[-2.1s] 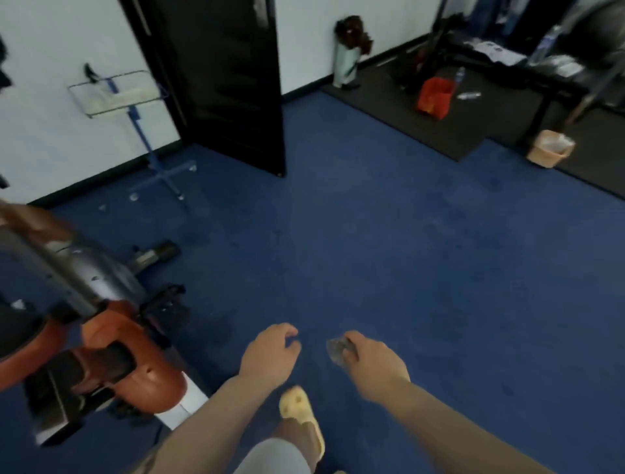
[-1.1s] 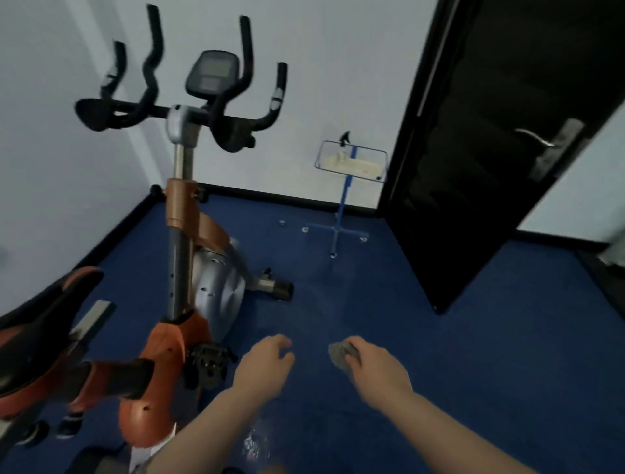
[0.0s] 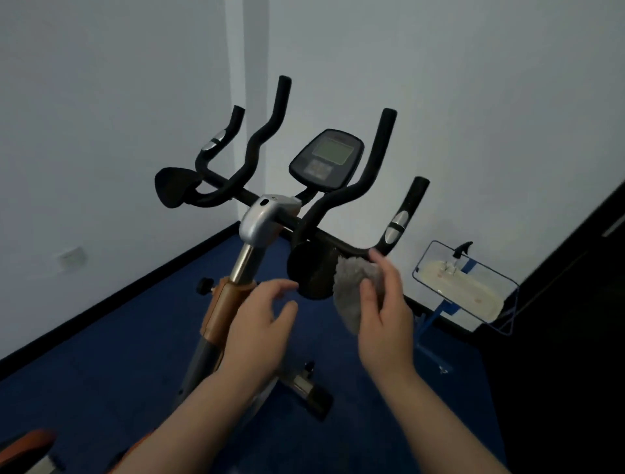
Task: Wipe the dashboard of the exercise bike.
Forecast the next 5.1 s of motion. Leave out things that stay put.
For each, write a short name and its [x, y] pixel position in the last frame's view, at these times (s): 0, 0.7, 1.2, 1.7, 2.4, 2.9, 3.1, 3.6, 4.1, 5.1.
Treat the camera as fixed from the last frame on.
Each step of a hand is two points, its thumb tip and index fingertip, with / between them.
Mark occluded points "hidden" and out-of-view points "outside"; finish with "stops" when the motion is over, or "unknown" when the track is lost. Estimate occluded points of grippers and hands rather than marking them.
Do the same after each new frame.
gray cleaning rag: [352, 289] [309, 257] [324, 269] [336, 270] [341, 270] [325, 269] [323, 263] [360, 230] [322, 237] [380, 240]
left hand: [292, 302]/[297, 283] [295, 255]/[307, 242] [293, 257]/[304, 245] [285, 257]/[302, 253] [280, 253]/[300, 255] [306, 238]/[307, 253] [307, 239]/[305, 255] [311, 244]/[309, 247] [320, 240]/[321, 238] [364, 233]/[351, 248]
right hand: [365, 277]/[367, 249] [309, 235]/[312, 241] [330, 247]/[335, 253] [301, 280]/[301, 274] [306, 292]/[300, 285] [330, 254]/[338, 254] [332, 238]/[339, 246] [360, 223]/[359, 216] [320, 245]/[330, 241] [381, 239]/[382, 239]

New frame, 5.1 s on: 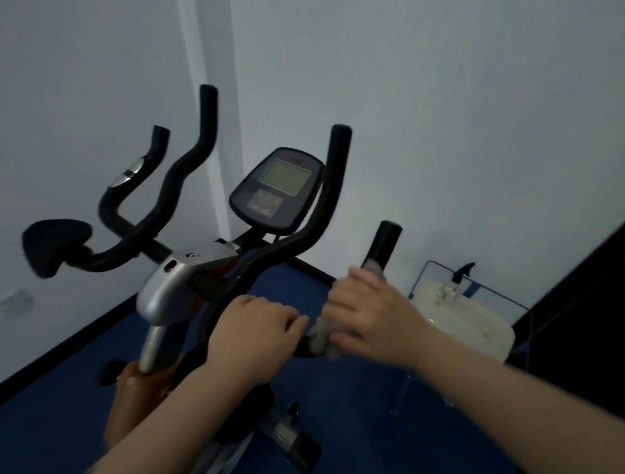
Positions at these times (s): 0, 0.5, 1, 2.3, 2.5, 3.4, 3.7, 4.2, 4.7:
gray cleaning rag: [332, 318] [349, 274] [374, 231] [301, 335] [273, 338] [262, 328] [259, 316] [260, 304] [220, 300]
left hand: [305, 312]/[291, 329] [310, 322]/[297, 336] [314, 320]/[296, 336] [215, 322]/[216, 315] [198, 327]/[193, 321] [187, 335]/[200, 331] [188, 333]/[203, 331] [184, 337]/[174, 334] [176, 342]/[169, 329]
right hand: [330, 319]/[336, 312] [355, 261]/[356, 266] [386, 212]/[377, 211] [298, 345]/[292, 322] [276, 331]/[289, 317] [249, 336]/[266, 324] [253, 332]/[270, 326] [250, 290]/[251, 295] [223, 307]/[209, 305]

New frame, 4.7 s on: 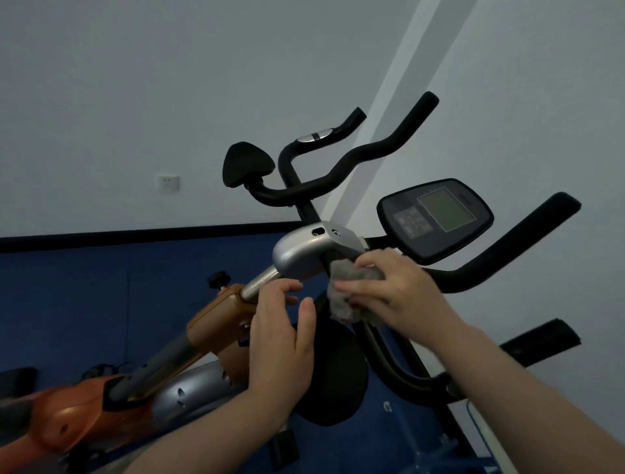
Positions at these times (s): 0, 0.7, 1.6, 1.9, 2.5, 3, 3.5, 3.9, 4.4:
gray cleaning rag: [350, 288] [355, 278] [425, 259] [443, 260] [451, 253] [522, 215] [493, 251] [546, 193] [536, 217]
left hand: [309, 302]/[307, 286] [312, 300]/[323, 298] [393, 267]/[400, 261] [377, 257]/[388, 254] [364, 228]/[376, 245] [440, 250]/[439, 259] [434, 248]/[426, 269] [427, 250]/[422, 270] [432, 249]/[424, 270]
right hand: [350, 296]/[337, 285] [359, 284]/[354, 274] [428, 264]/[424, 253] [430, 262]/[432, 248] [454, 259]/[451, 249] [522, 219]/[519, 218] [484, 251]/[478, 251] [565, 179]/[558, 176] [581, 185]/[559, 196]

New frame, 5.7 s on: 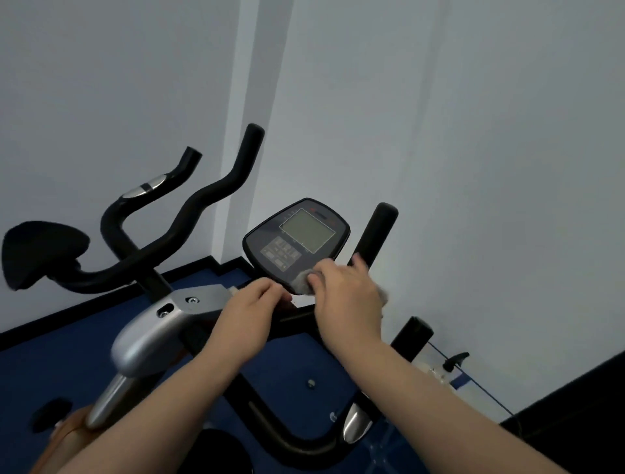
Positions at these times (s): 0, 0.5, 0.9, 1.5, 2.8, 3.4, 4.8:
gray cleaning rag: [308, 281] [298, 324] [210, 335] [212, 341] [186, 296] [137, 332] [265, 292]
left hand: [280, 287]/[292, 303] [234, 331]/[250, 319] [194, 352]/[211, 352] [168, 384]/[180, 393] [152, 387]/[166, 401] [63, 372]/[71, 391] [197, 285]/[207, 285]
right hand: [311, 277]/[314, 287] [295, 298]/[290, 300] [216, 333]/[212, 333] [179, 341]/[186, 333] [185, 300]/[201, 273] [143, 304]/[126, 289] [271, 263]/[264, 260]

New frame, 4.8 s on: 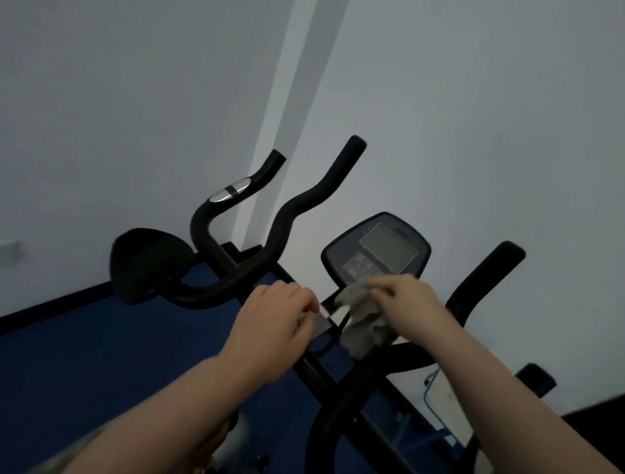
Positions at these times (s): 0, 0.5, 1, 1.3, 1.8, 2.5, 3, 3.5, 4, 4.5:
gray cleaning rag: [363, 318] [350, 279] [337, 271] [373, 288] [344, 263] [366, 254] [326, 298] outside outside outside
left hand: [309, 311]/[317, 310] [329, 318]/[333, 316] [330, 320]/[333, 319] [334, 321]/[331, 322] [330, 319]/[334, 317] [321, 314]/[331, 317] [294, 307]/[303, 303] [280, 429]/[299, 410] outside outside
right hand: [372, 289]/[359, 282] [336, 286]/[335, 247] [332, 274]/[340, 237] [367, 292]/[392, 260] [332, 267]/[344, 232] [342, 237]/[361, 214] [344, 294]/[332, 287] outside/[309, 433] outside outside

